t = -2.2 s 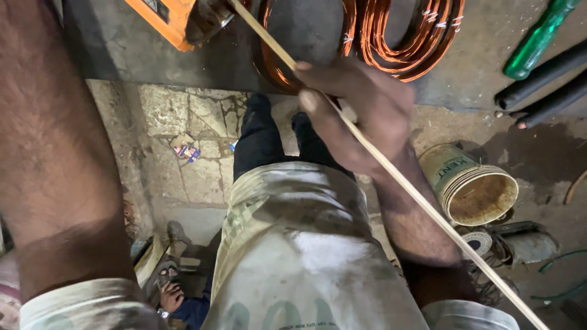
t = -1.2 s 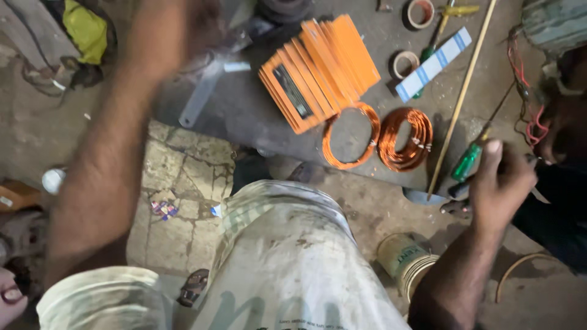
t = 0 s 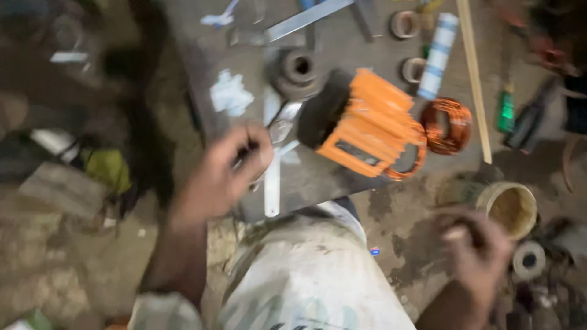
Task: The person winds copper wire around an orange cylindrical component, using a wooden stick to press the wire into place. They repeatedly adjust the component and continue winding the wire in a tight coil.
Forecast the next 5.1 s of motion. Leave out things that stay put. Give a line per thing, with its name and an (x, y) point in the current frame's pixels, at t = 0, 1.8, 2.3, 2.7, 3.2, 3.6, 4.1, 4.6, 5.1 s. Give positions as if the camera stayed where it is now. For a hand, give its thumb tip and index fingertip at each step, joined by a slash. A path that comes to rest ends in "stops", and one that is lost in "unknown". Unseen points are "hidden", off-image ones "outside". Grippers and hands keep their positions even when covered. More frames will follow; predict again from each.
small white insulation paper strip: hidden hidden (479, 303) (466, 288) (482, 286) (471, 270) (474, 274) (471, 270) (436, 243)

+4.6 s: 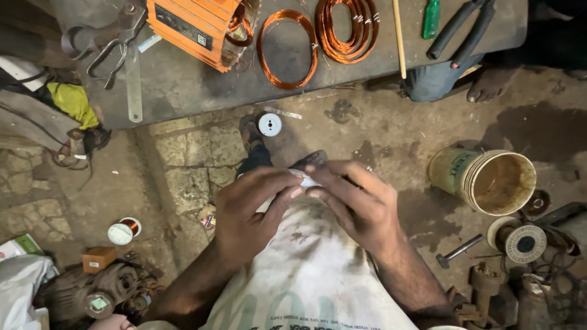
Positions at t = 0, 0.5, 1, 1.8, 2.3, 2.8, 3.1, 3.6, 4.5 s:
orange finned motor housing: (200, 24) (200, 24) (188, 11) (181, 16) (185, 17) (185, 15) (183, 14) (183, 16) (177, 17)
small white insulation paper strip: (305, 180) (269, 144) hidden hidden hidden hidden hidden hidden hidden
left hand: (297, 191)/(296, 177) (245, 150)/(246, 134) (138, 32)/(142, 18) (151, 20)/(150, 3) (154, 16)/(156, 4) (155, 16)/(158, 2) (157, 17)/(159, 1) (159, 18)/(161, 5) (148, 9)/outside
right hand: (318, 192)/(315, 171) (272, 143)/(275, 126) (232, 54)/(244, 30) (225, 62)/(230, 51) (227, 64)/(234, 49) (226, 66)/(232, 53) (218, 63)/(225, 49) (220, 68)/(223, 49) (221, 61)/(225, 46)

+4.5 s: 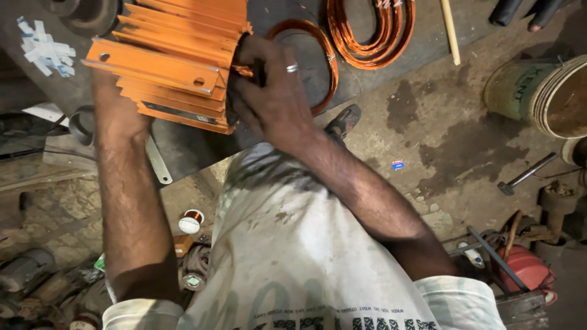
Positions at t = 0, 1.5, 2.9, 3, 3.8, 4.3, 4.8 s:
orange finned motor housing: (172, 60) (188, 46) (267, 68) (266, 68) (262, 88) (265, 87) (260, 88)
left hand: (139, 53)/(135, 38) (153, 110)/(149, 97) (230, 85)/(235, 89) (232, 88)/(238, 91) (229, 101)/(232, 105) (227, 99)/(229, 105) (228, 103)/(242, 100)
right hand: (235, 96)/(235, 81) (232, 141)/(248, 133) (204, 175)/(212, 170) (198, 170)/(206, 165) (201, 130)/(228, 126) (206, 120)/(232, 127) (222, 125)/(232, 120)

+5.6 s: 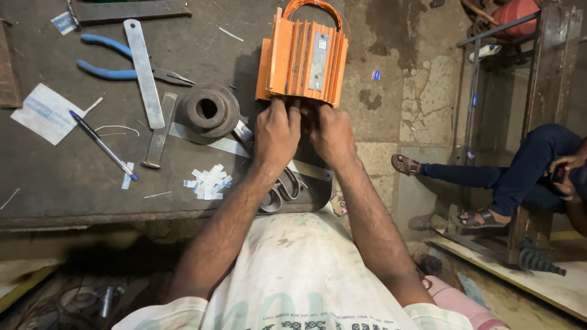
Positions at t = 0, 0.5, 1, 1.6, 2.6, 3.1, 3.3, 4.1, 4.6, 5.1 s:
orange finned motor housing: (304, 60) (303, 60) (303, 64) (301, 66) (286, 60) (294, 49) (291, 48) (270, 62) (261, 58) (257, 62)
left hand: (294, 105)/(287, 110) (270, 140)/(265, 138) (301, 114)/(303, 112) (296, 104)/(301, 104) (275, 71)/(249, 48) (288, 93)/(266, 90) (321, 88)/(295, 97) (322, 75)/(298, 81) (311, 75)/(291, 75) (305, 81)/(293, 77)
right hand: (311, 117)/(308, 107) (305, 115)/(312, 113) (309, 111)/(311, 107) (303, 119)/(309, 120) (354, 97)/(328, 72) (345, 41)/(334, 24) (349, 40)/(332, 25) (314, 70)/(296, 66) (309, 54)/(295, 52) (302, 51)/(287, 58)

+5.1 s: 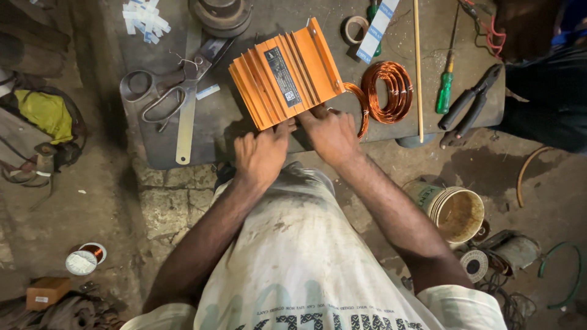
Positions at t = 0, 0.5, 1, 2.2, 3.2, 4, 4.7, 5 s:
orange finned motor housing: (285, 75) (284, 74) (288, 76) (277, 82) (220, 104) (248, 98) (249, 99) (242, 103)
left hand: (282, 132)/(284, 123) (287, 144)/(276, 120) (283, 135)/(238, 50) (297, 122)/(245, 61) (185, 102)/(171, 89) (221, 104)/(199, 83) (225, 107)/(212, 99) (228, 106)/(210, 88)
right hand: (308, 124)/(299, 110) (321, 122)/(321, 114) (337, 85)/(332, 75) unknown

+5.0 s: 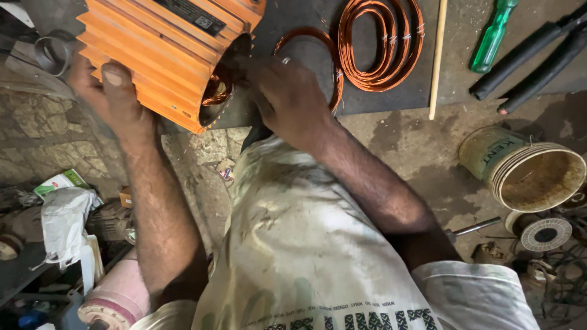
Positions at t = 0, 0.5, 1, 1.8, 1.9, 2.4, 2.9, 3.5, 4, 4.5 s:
orange finned motor housing: (170, 55) (170, 53) (163, 57) (175, 52) (178, 47) (171, 42) (162, 45) (161, 50) (157, 57) (153, 62)
left hand: (113, 74)/(119, 38) (114, 78)/(101, 34) (111, 83)/(125, 54) (122, 64)/(135, 66) (122, 57)/(136, 64) (106, 49)/(103, 17) (122, 38)/(119, 17) (131, 26)/(131, 25) (125, 33)/(124, 29) (125, 42)/(124, 35)
right hand: (251, 89)/(233, 62) (236, 77)/(234, 54) (230, 79)/(225, 57) (242, 102)/(227, 58) (243, 96)/(227, 53) (247, 93)/(224, 52) (248, 82)/(215, 50) (245, 77)/(217, 52) (243, 83)/(213, 55) (245, 82)/(213, 62)

